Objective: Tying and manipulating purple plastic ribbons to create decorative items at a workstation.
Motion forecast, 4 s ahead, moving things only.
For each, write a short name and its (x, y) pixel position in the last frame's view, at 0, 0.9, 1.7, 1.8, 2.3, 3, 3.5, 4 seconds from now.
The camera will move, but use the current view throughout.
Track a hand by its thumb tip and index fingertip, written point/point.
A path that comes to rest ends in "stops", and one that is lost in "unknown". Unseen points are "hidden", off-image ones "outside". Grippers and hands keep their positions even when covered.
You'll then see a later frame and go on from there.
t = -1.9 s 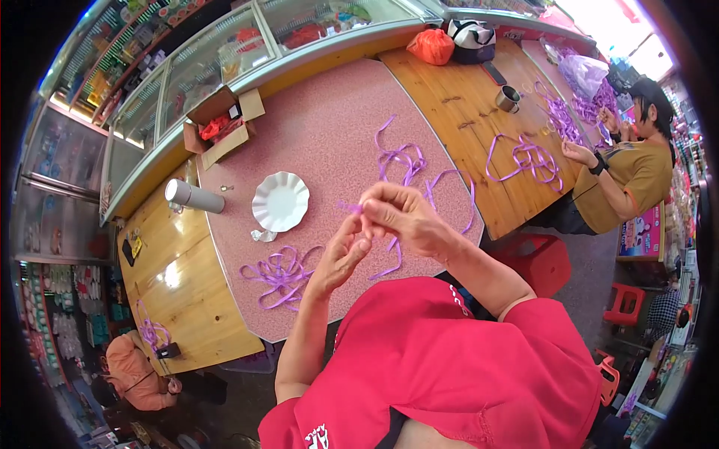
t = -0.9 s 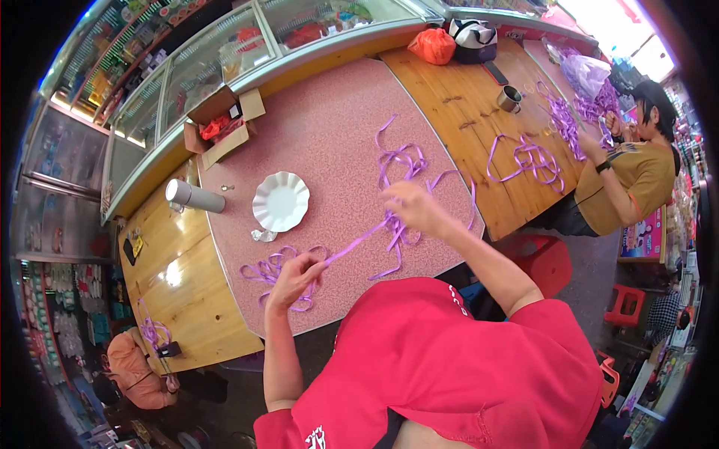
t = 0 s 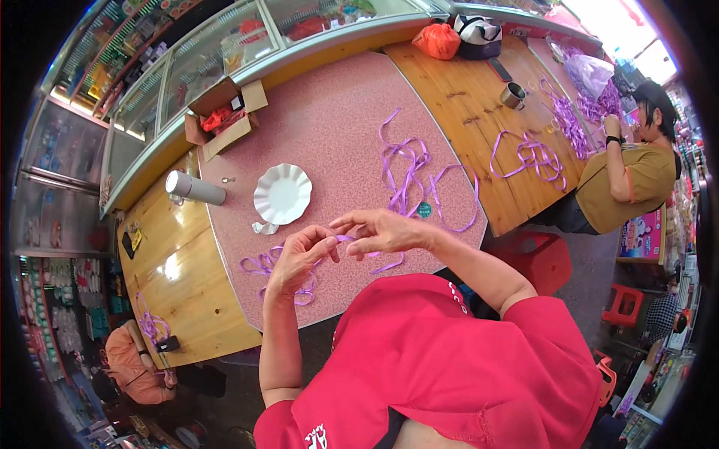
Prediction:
purple plastic ribbon: (344, 238) (329, 235) (337, 243) (337, 246) (330, 237) (338, 238) (337, 253) (339, 243)
left hand: (333, 240)/(334, 242) (319, 233)/(325, 230) (335, 250)/(329, 247) (333, 254)/(331, 254) (311, 253)/(314, 250) (343, 250)/(338, 246) (326, 247)/(335, 245) (332, 241)/(333, 238)
right hand: (350, 249)/(337, 229) (345, 235)/(343, 230) (348, 244)/(349, 236) (348, 245)/(350, 237) (347, 228)/(348, 232) (343, 233)/(343, 239) (352, 256)/(346, 253) (348, 245)/(348, 238)

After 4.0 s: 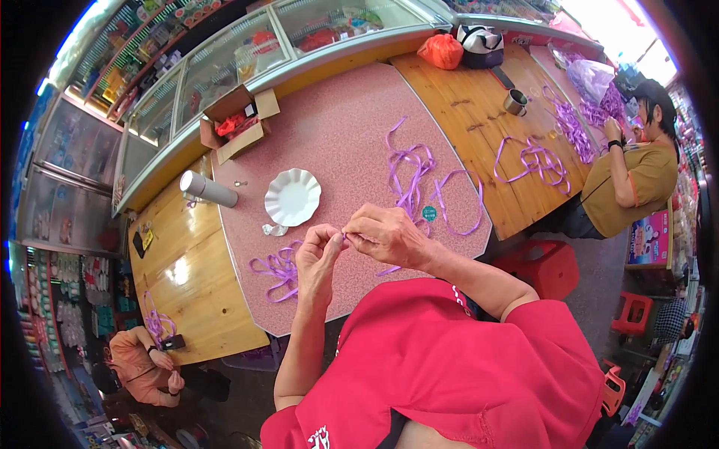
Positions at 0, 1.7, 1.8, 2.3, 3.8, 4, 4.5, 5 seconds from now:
right hand: (353, 239)/(353, 231) (350, 224)/(348, 227) (349, 226)/(348, 228) (350, 223)/(347, 229) (361, 234)/(356, 228) (361, 233)/(356, 227) (360, 233)/(355, 229) (356, 236)/(355, 228)

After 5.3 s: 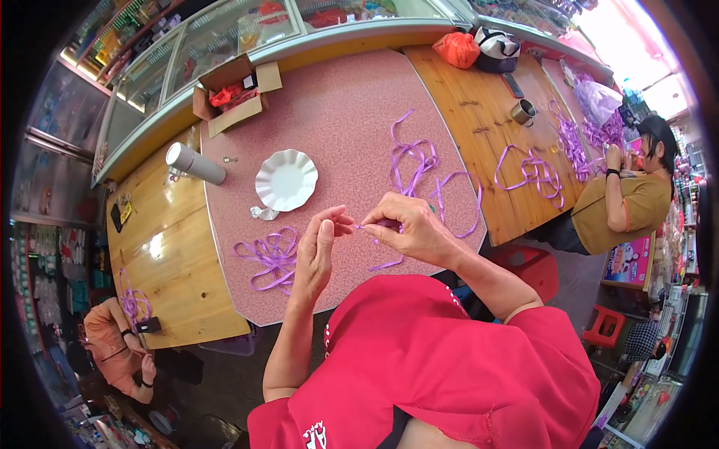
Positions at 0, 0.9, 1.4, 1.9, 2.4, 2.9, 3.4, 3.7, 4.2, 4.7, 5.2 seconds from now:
purple plastic ribbon: (358, 227) (350, 242) (344, 248) (351, 247) (347, 246) (329, 236) (377, 207) (380, 224) (385, 216) (376, 216) (374, 214)
left hand: (335, 222)/(346, 213) (326, 238)/(332, 261) (287, 238)/(301, 260) (347, 252)/(350, 224) (298, 263)/(303, 263) (226, 263)/(232, 274) (216, 259)/(224, 266) (301, 250)/(309, 248) (386, 241)/(392, 199) (356, 211)/(371, 178) (361, 209)/(377, 178)
right hand: (372, 230)/(372, 222) (368, 234)/(359, 223) (378, 236)/(377, 228) (351, 248)/(349, 250) (391, 233)/(390, 233) (419, 216)/(420, 218) (449, 188)/(446, 189) (438, 205)/(424, 198) (405, 213)/(390, 212) (396, 216)/(378, 211) (385, 223)/(373, 205)

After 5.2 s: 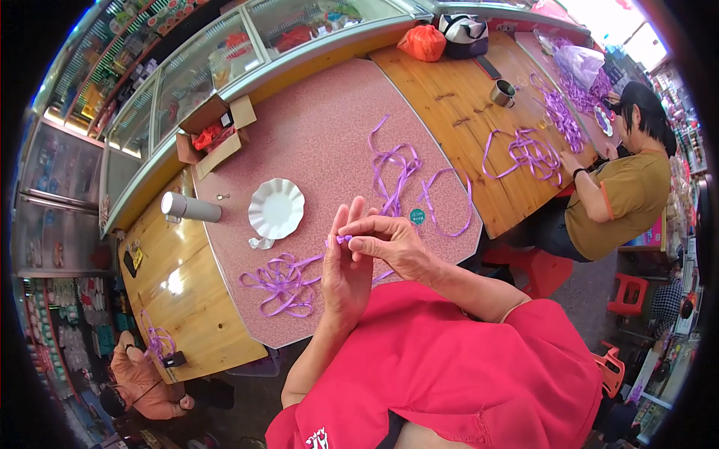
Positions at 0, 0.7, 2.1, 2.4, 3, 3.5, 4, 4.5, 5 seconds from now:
purple plastic ribbon: (343, 239) (345, 250) (342, 252) (349, 250) (354, 227) (360, 261) (331, 242) (347, 238) (344, 242)
left hand: (328, 237)/(340, 203) (326, 242)/(345, 207) (338, 242)/(351, 240) (335, 241)/(349, 238) (237, 277)/(243, 260) (311, 240)/(332, 236) (358, 245)/(370, 265) (343, 244)/(344, 237) (340, 249)/(341, 240)
right hand: (354, 246)/(341, 230) (359, 258)/(339, 246) (358, 253)/(345, 245) (359, 251)/(354, 247) (477, 140)/(469, 146) (409, 184)/(400, 191) (342, 240)/(339, 233) (350, 223)/(344, 216) (358, 242)/(348, 231)

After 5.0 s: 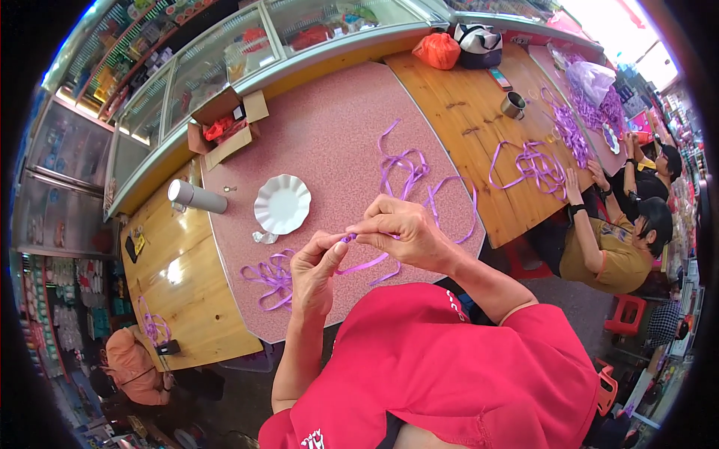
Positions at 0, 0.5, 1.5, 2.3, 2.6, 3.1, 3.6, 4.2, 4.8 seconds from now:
purple plastic ribbon: (348, 239) (348, 243) (345, 244) (343, 245) (345, 240) (348, 242) (355, 254) (345, 240) (344, 244)
right hand: (363, 240)/(354, 229) (359, 245)/(351, 237) (353, 245)/(350, 238) (354, 246)/(350, 245) (355, 242)/(348, 236) (361, 241)/(354, 239) (363, 244)/(365, 254) (354, 235)/(348, 243) (353, 241)/(349, 244)

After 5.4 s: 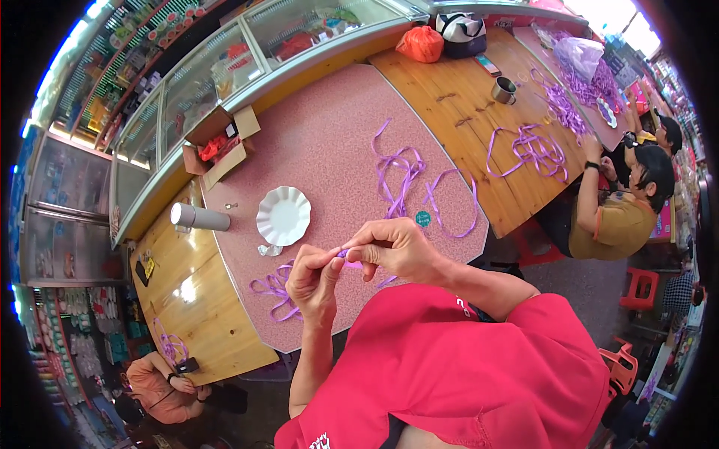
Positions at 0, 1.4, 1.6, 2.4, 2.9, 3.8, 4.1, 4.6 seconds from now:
left hand: (341, 258)/(335, 254) (336, 259)/(349, 262) (334, 261)/(346, 264) (338, 264)/(346, 261) (347, 256)/(346, 252) (327, 248)/(335, 253) (342, 255)/(339, 255) (288, 271)/(292, 278)
right hand: (352, 253)/(346, 253) (353, 259)/(350, 253) (355, 261)/(350, 256) (358, 263)/(352, 257) (363, 260)/(357, 252) (345, 248)/(336, 239) (354, 254)/(345, 246) (392, 189)/(388, 187)

